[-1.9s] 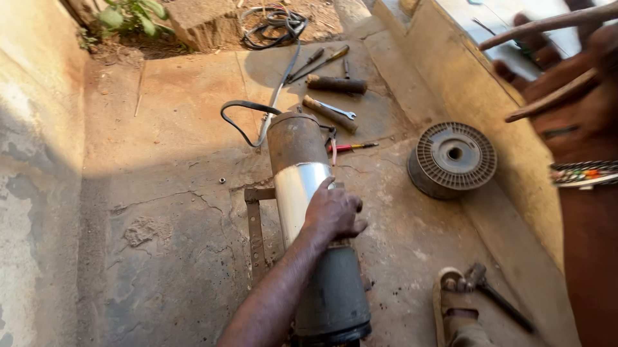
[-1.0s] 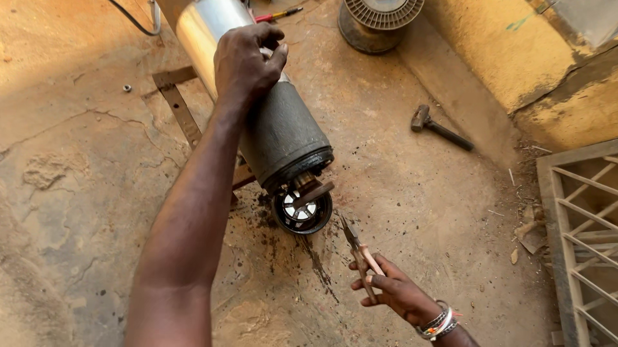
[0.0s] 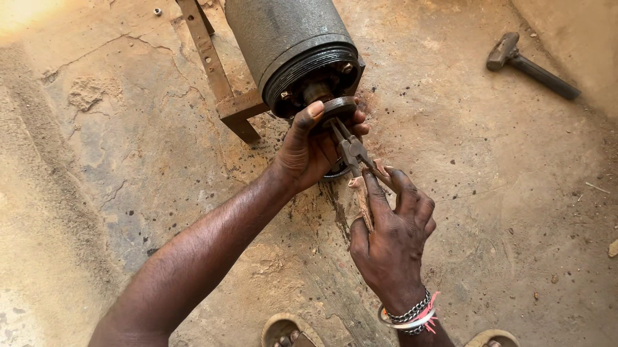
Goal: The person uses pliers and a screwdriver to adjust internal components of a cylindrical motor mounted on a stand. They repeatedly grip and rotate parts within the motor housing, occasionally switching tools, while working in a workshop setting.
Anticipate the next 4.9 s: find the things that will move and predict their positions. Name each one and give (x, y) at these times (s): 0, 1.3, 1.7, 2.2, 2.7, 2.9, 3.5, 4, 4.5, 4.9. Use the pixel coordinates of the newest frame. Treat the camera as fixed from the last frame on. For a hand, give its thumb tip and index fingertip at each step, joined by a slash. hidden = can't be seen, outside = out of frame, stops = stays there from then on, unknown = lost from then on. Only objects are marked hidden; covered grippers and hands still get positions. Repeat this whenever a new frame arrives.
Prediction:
circlip pliers with worn pinkish handles: (359, 170) (355, 175) (354, 174) (350, 177) (347, 178) (348, 180) (347, 183) (349, 177) (348, 176) (344, 179)
left hand: (317, 104)/(353, 103) (319, 104)/(345, 109) (315, 107)/(340, 111) (309, 108)/(333, 113) (302, 105)/(343, 102) stops
right hand: (362, 227)/(371, 177) (354, 235)/(374, 172) (356, 219)/(382, 178) (353, 211)/(367, 186) (327, 230)/(352, 193) (328, 228)/(353, 191) (328, 234)/(352, 198) (334, 235)/(356, 201) (336, 228)/(351, 193) (336, 227)/(349, 186)

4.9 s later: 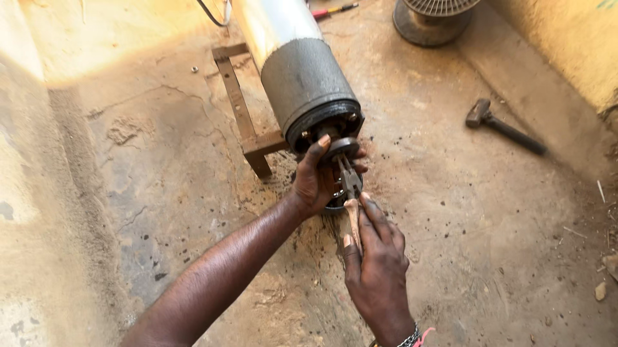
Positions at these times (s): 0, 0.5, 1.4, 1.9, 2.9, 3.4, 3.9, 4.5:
left hand: (322, 137)/(354, 140) (323, 138)/(355, 142) (323, 140)/(354, 142) (322, 139)/(353, 141) (327, 138)/(355, 137) (330, 131)/(347, 139) (328, 136)/(342, 144) (327, 136)/(342, 145)
right hand: (348, 239)/(358, 204) (348, 238)/(361, 206) (343, 241)/(361, 210) (348, 238)/(361, 207) (347, 244)/(367, 203) (361, 220)/(371, 198) (368, 218)/(371, 199) (362, 223)/(360, 211)

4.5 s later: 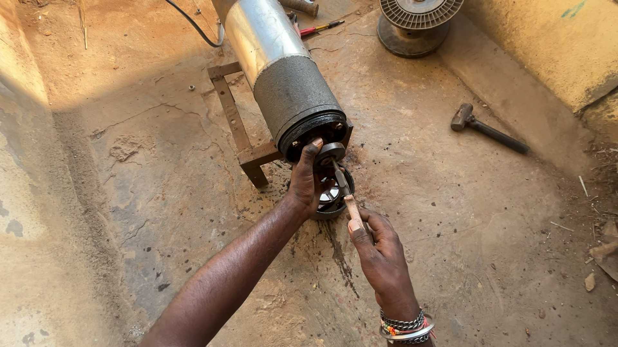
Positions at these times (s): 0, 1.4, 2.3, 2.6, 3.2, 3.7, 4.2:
right hand: (352, 223)/(350, 213) (357, 212)/(363, 199) (339, 241)/(354, 211) (330, 246)/(349, 211) (331, 234)/(345, 206) (348, 229)/(356, 202) (354, 221)/(366, 194)

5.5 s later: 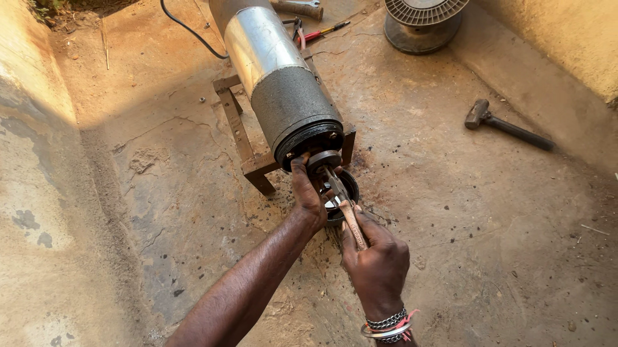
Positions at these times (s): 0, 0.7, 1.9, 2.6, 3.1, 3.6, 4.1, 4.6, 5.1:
right hand: (348, 230)/(359, 210) (335, 248)/(357, 215) (336, 246)/(345, 222) (345, 243)/(353, 221) (346, 242)/(355, 218) (347, 241)/(355, 219) (346, 240)/(355, 217) (334, 248)/(356, 213) (348, 232)/(358, 211)

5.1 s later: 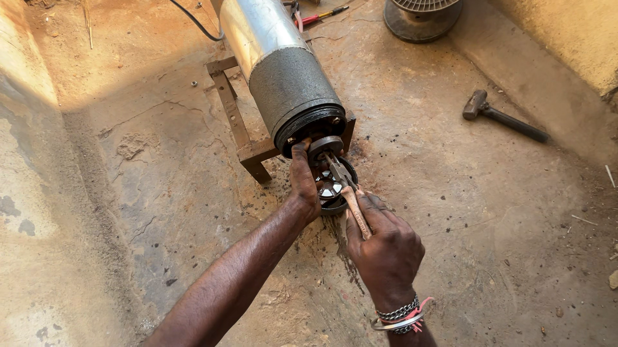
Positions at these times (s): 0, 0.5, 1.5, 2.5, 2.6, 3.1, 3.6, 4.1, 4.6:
circlip pliers with worn pinkish handles: (348, 189) (351, 188) (369, 202) (368, 146) (364, 128) (345, 60) (327, 60) (348, 113) (413, 178)
red and yellow screwdriver: (323, 15) (323, 15) (323, 15) (323, 15) (323, 15) (323, 15) outside (345, 51) (396, 149)
left hand: (301, 141)/(326, 146) (298, 143)/(323, 146) (298, 138)/(319, 153) (308, 55)/(263, 26) (315, 57)/(270, 25) (313, 72)/(267, 34) (294, 72)/(249, 37) (275, 61)/(229, 30) (396, 221)/(360, 187)
right hand: (350, 216)/(361, 195) (356, 215)/(362, 194) (377, 221)/(375, 198) (356, 148)/(361, 144) (353, 129)/(359, 127) (345, 70)/(341, 44) (329, 68)/(322, 55) (346, 116)/(349, 114) (406, 193)/(402, 194)

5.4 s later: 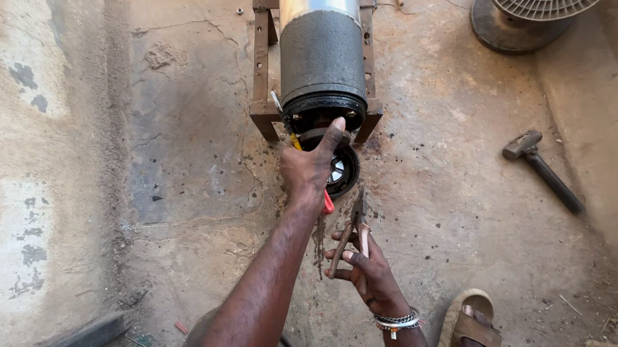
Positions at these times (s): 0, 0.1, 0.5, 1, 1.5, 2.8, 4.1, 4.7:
circlip pliers with worn pinkish handles: (355, 229) (361, 226) (361, 214) (338, 207) (349, 201) (355, 189) (346, 198) (339, 197)
red and yellow screwdriver: (303, 156) (302, 158) (289, 200) (273, 189) (264, 183) (251, 178) (233, 170) (203, 165)
left hand: (335, 129)/(313, 159) (326, 126)/(315, 155) (298, 141)/(324, 156) (321, 145)/(322, 152) (318, 141)/(315, 142) (321, 143)/(306, 145) (316, 144)/(315, 153) (314, 146)/(312, 151)
right hand: (350, 246)/(351, 219) (348, 255)/(355, 222) (364, 244)/(351, 215) (360, 230)/(332, 207) (340, 226)/(337, 211) (347, 196)/(353, 204) (330, 231)/(348, 201) (323, 236)/(343, 205)

